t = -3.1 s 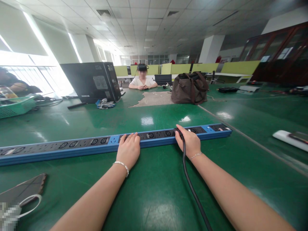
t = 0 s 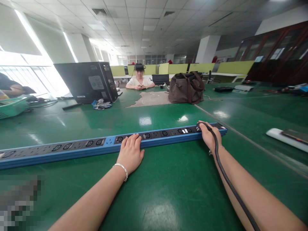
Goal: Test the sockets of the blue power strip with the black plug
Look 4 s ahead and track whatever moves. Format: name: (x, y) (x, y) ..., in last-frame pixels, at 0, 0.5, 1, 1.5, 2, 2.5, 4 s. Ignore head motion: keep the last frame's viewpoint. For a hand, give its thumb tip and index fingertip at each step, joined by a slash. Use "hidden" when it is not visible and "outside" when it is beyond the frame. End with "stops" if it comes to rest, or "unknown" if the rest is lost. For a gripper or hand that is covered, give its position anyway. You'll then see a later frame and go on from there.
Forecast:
black plug with power cord: hidden (199, 125) (199, 126) (198, 127) (198, 127) (198, 127) (206, 126)

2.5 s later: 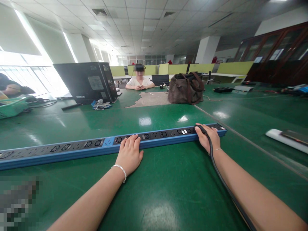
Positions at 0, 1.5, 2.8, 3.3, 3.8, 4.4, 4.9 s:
black plug with power cord: (198, 128) (206, 126) (221, 121) (203, 124) (198, 125) (199, 126) (197, 127)
right hand: (197, 128)/(195, 125) (204, 127)/(203, 123) (225, 121)/(216, 123) (205, 123)/(201, 122) (198, 125)/(196, 123) (199, 124)/(196, 124) (197, 127)/(195, 125)

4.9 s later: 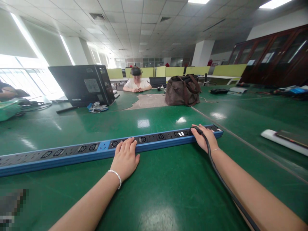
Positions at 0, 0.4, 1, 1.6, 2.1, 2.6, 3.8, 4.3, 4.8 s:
black plug with power cord: (194, 129) (194, 129) (193, 129) (194, 129) (194, 130) (204, 124) (170, 131) stops
right hand: (193, 129)/(191, 126) (193, 129)/(192, 126) (193, 130)/(193, 126) (193, 131)/(193, 127) (193, 129)/(192, 127) (208, 123)/(202, 124) (170, 130)/(169, 128) (169, 131)/(169, 130) (168, 133)/(169, 130)

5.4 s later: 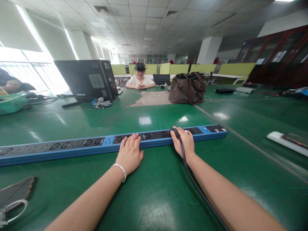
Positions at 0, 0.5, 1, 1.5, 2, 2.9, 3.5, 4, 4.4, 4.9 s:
black plug with power cord: (174, 132) (180, 127) (145, 131) (139, 132) (140, 133) (137, 135) stops
right hand: (172, 132)/(172, 128) (183, 125)/(178, 125) (146, 129)/(143, 129) (137, 130)/(137, 134) (139, 130)/(138, 135) (135, 135)/(139, 131) (136, 136)/(140, 131) (143, 145)/(141, 133) stops

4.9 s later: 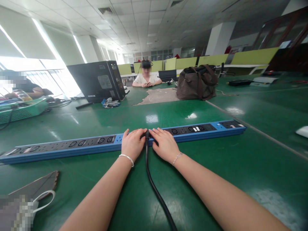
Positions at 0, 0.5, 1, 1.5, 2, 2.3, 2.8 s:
black plug with power cord: (147, 134) (147, 135) (148, 135) (141, 126) (117, 131) (115, 134) (114, 136)
left hand: (144, 136)/(146, 132) (149, 138)/(147, 133) (148, 137)/(149, 130) (143, 128)/(141, 121) (117, 134)/(118, 128) (117, 136)/(117, 130) (117, 139)/(116, 132)

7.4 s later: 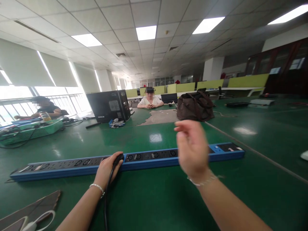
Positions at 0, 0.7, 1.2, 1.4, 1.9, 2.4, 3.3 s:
black plug with power cord: (120, 157) (109, 153) (98, 154) (89, 156) (92, 157) (93, 158) (95, 159)
left hand: (122, 160)/(122, 154) (111, 154)/(109, 149) (100, 155)/(99, 150) (92, 156)/(90, 152) (92, 159)/(93, 153) unknown
right hand: (175, 138)/(173, 126) (155, 163)/(154, 152) (156, 163)/(154, 152) unknown

